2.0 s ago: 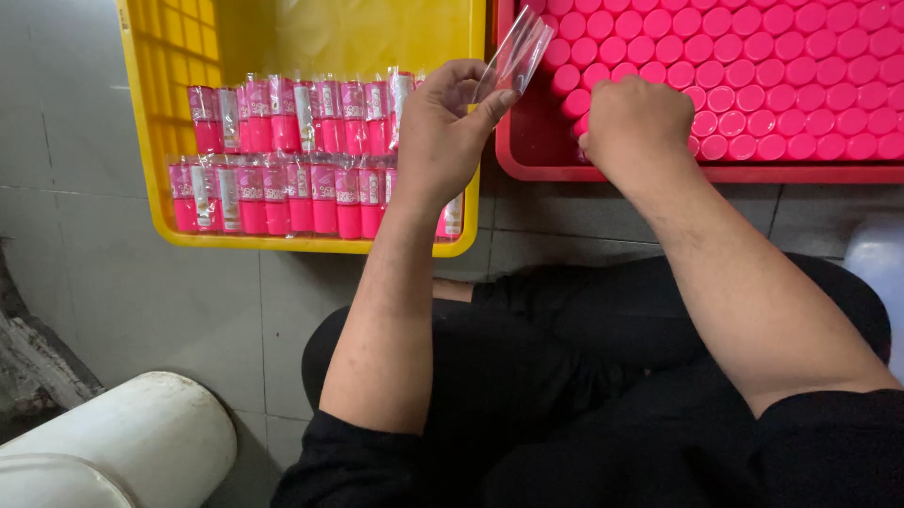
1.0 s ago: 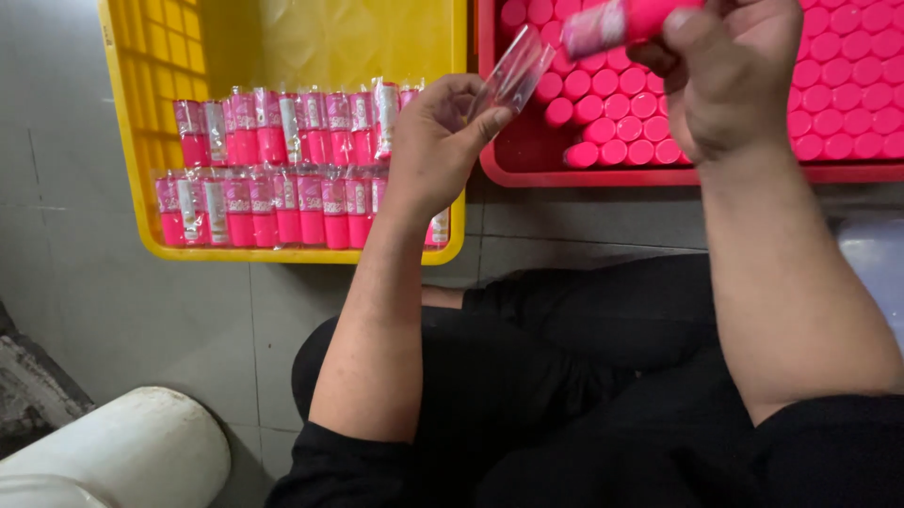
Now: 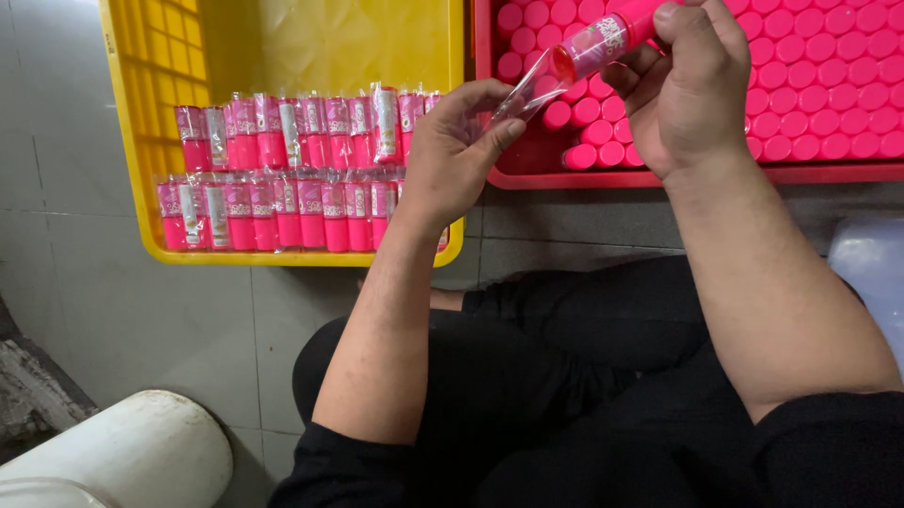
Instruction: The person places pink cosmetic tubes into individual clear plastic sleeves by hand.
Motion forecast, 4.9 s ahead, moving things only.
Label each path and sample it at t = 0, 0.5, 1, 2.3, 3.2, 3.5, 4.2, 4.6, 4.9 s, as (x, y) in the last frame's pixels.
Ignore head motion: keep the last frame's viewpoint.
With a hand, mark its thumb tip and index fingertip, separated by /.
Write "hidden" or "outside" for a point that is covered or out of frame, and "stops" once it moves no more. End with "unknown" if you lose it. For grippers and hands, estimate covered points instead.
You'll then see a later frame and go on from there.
pink cosmetic tube: (619, 34) (564, 69) (558, 56) (219, 135) (202, 136) stops
clear plastic sleeve: (533, 87) (527, 97) (550, 58) (218, 132) (202, 133) stops
clear plastic sleeve: hidden hidden hidden hidden (486, 165) (504, 149) (534, 126) (527, 122) (520, 118)
left hand: (520, 129)/(513, 89) (533, 133)/(518, 83) (492, 84)/(502, 72) (193, 149)/(190, 93) (474, 127)/(484, 86) (509, 149)/(515, 103) (507, 131)/(512, 89) (520, 132)/(513, 112) (519, 133)/(507, 108)
right hand: (672, 17)/(663, 9) (602, 56)/(608, 15) (575, 67)/(609, 24) (506, 126)/(495, 124) (516, 103)/(513, 88) (521, 140)/(519, 98) (562, 82)/(549, 79) (549, 91)/(544, 100) (549, 89)/(560, 83)

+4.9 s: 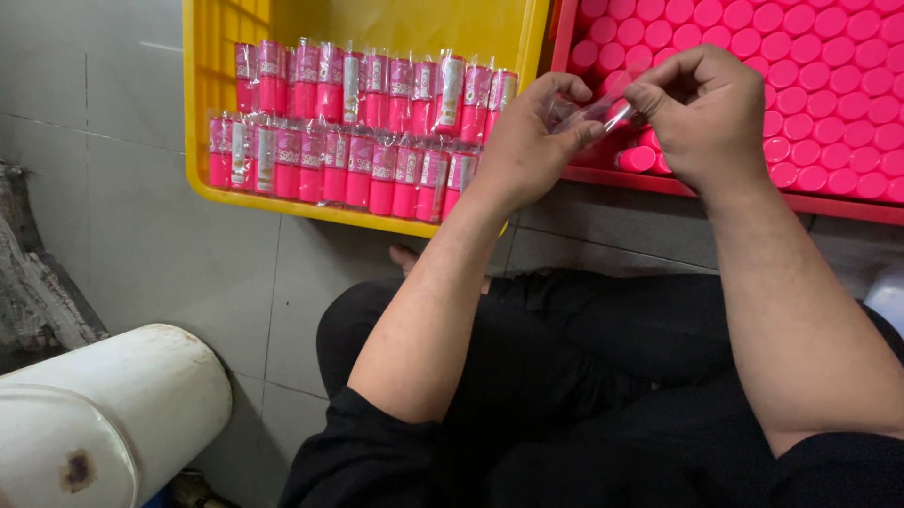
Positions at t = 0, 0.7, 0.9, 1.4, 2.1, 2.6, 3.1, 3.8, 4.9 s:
pink cosmetic tube: hidden hidden hidden hidden hidden outside (656, 46) (633, 59) (261, 40)
clear plastic sleeve: (599, 116) (601, 113) (605, 114) (575, 66) (566, 66) (592, 80) (592, 96) (599, 91) (261, 37)
left hand: (596, 130)/(589, 103) (592, 136)/(586, 108) (595, 145)/(589, 104) (562, 118)/(557, 78) (560, 113)/(552, 77) (577, 129)/(577, 88) (590, 137)/(582, 69) (610, 120)/(587, 71) (256, 41)/outside
right hand: (634, 91)/(649, 87) (642, 110)/(647, 98) (640, 129)/(650, 120) (614, 112)/(620, 52) (588, 88)/(585, 84) outside (703, 22)/outside (658, 48)/(675, 6) (558, 123)/(553, 122)

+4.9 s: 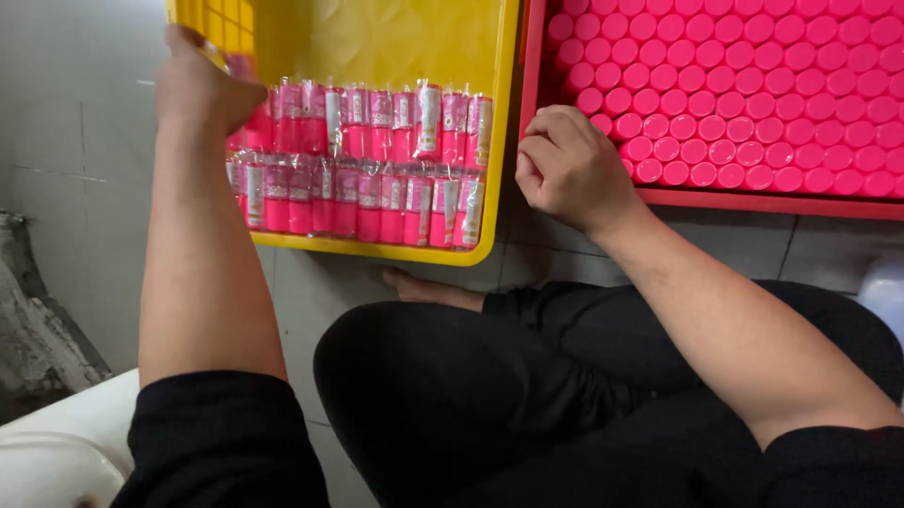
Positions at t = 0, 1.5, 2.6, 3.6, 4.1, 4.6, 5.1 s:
pink cosmetic tube: (243, 78) (273, 122) stops
clear plastic sleeve: (243, 75) (273, 119) stops
clear plastic sleeve: hidden (567, 143) (558, 133) (507, 89) (542, 105) (560, 126) (564, 130)
left hand: (238, 80)/(194, 40) (549, 147)/(554, 148) (549, 163)/(555, 146) (509, 121)/(504, 116) (533, 140)/(537, 127) (549, 161)/(550, 143) (548, 160)/(554, 120)
right hand: (531, 147)/(525, 146) (588, 121)/(586, 110) (593, 119)/(584, 107) (605, 153)/(591, 114) (670, 76)/(671, 45) (700, 44)/(685, 49) (676, 54)/(665, 43)

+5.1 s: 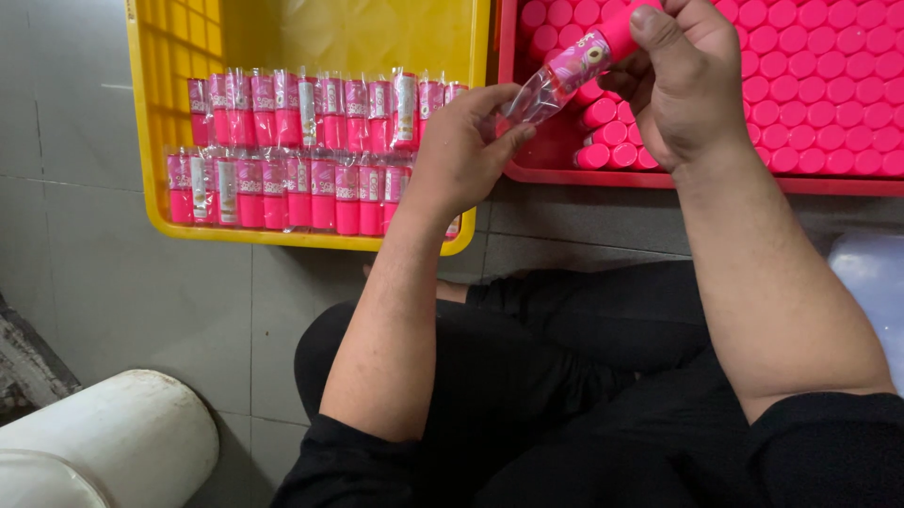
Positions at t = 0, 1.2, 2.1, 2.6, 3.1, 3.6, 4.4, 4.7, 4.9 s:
pink cosmetic tube: (600, 48) (525, 107) (262, 54) (203, 98) (200, 104) (188, 116) stops
clear plastic sleeve: (534, 102) (515, 115) (257, 48) (203, 96) (200, 102) (188, 113) stops
left hand: (522, 137)/(526, 96) (521, 140)/(522, 75) (291, 45)/(220, 27) (200, 119)/(188, 100) (207, 111)/(179, 126) (316, 90)/(294, 13) (543, 159)/(531, 162) (540, 156)/(522, 151) (543, 158)/(530, 148)
right hand: (642, 19)/(631, 9) (526, 126)/(522, 68) (479, 160)/(480, 119) (491, 157)/(494, 128) (494, 154)/(497, 131) (495, 151)/(499, 126) (549, 115)/(546, 116) (566, 121)/(574, 109) (567, 114)/(568, 109)

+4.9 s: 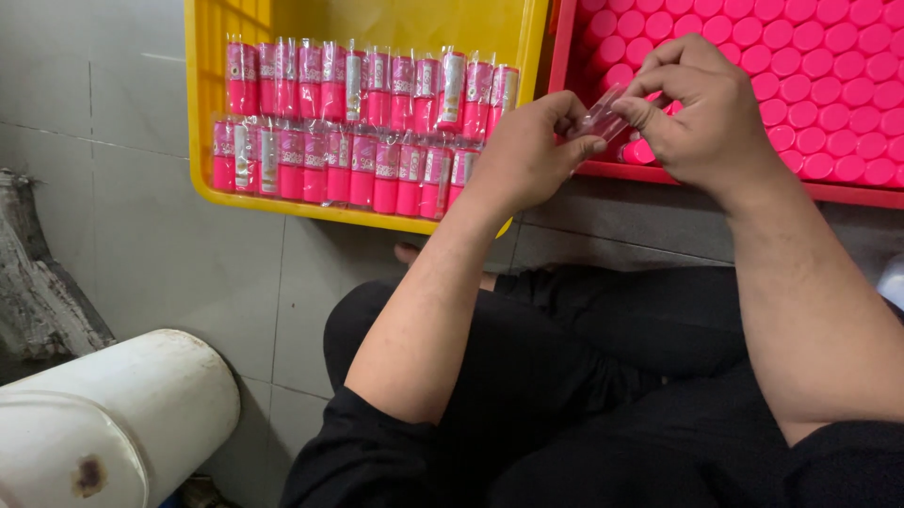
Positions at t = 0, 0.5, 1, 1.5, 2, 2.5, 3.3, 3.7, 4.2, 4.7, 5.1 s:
pink cosmetic tube: hidden hidden hidden hidden hidden (635, 150) (637, 148) (632, 151) (654, 100) (677, 62) (690, 52)
left hand: (594, 148)/(581, 136) (588, 147)/(583, 139) (592, 147)/(585, 143) (590, 149)/(576, 137) (585, 156)/(587, 146) (574, 147)/(578, 130) (567, 141)/(564, 133) (566, 142)/(564, 134) (573, 139)/(571, 128) (586, 145)/(584, 119) (582, 141)/(584, 107)
right hand: (625, 103)/(626, 98) (630, 109)/(636, 104) (637, 110)/(637, 103) (630, 125)/(622, 109) (658, 108)/(639, 99) (640, 159)/(669, 123) (632, 157)/(639, 133) (657, 167)/(631, 133) (665, 101)/(670, 72) (726, 31)/(721, 22) (749, 19)/(736, 23)

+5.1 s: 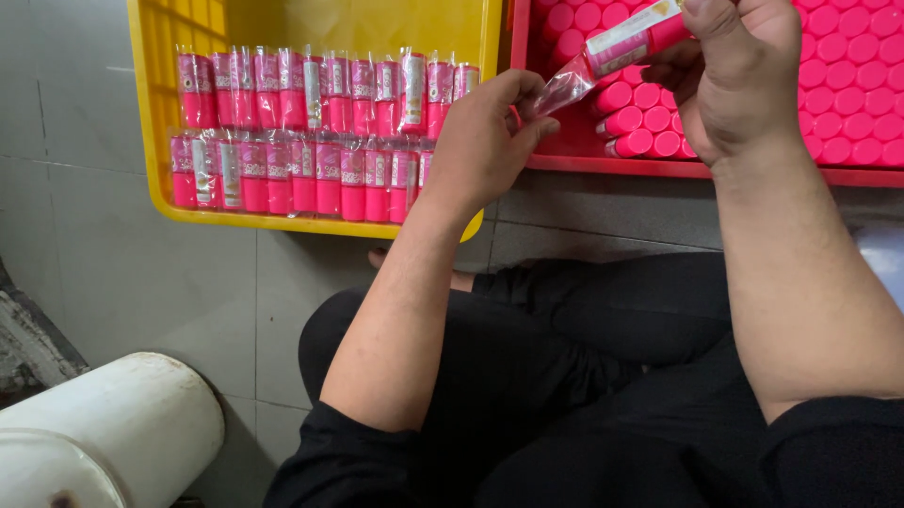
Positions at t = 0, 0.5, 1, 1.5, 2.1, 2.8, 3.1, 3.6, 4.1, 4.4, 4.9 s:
pink cosmetic tube: (644, 34) (646, 40) (642, 42) (621, 52) (635, 45) (568, 89) (562, 93) (490, 82) (157, 84) (168, 83) (207, 70)
clear plastic sleeve: (559, 90) (559, 92) (561, 88) (546, 97) (550, 99) (554, 101) (549, 107) (482, 74) (156, 79) (167, 79) (207, 66)
left hand: (546, 131)/(545, 96) (546, 128)/(549, 87) (549, 124)/(551, 79) (558, 114)/(556, 54) (580, 116)/(556, 55) (578, 116)/(562, 61) (565, 113)/(557, 52) (501, 78)/(462, 42) (159, 96)/(111, 69) (158, 116)/(166, 116) (202, 67)/(170, 19)
right hand: outside/(687, 1) outside/(684, 3) outside/(675, 2) (669, 23)/(673, 10) (687, 18)/outside (584, 82)/(598, 51) (568, 88)/(569, 56) (511, 158)/(553, 95) (527, 134)/(526, 121) (528, 131)/(525, 122) (526, 135)/(526, 135)

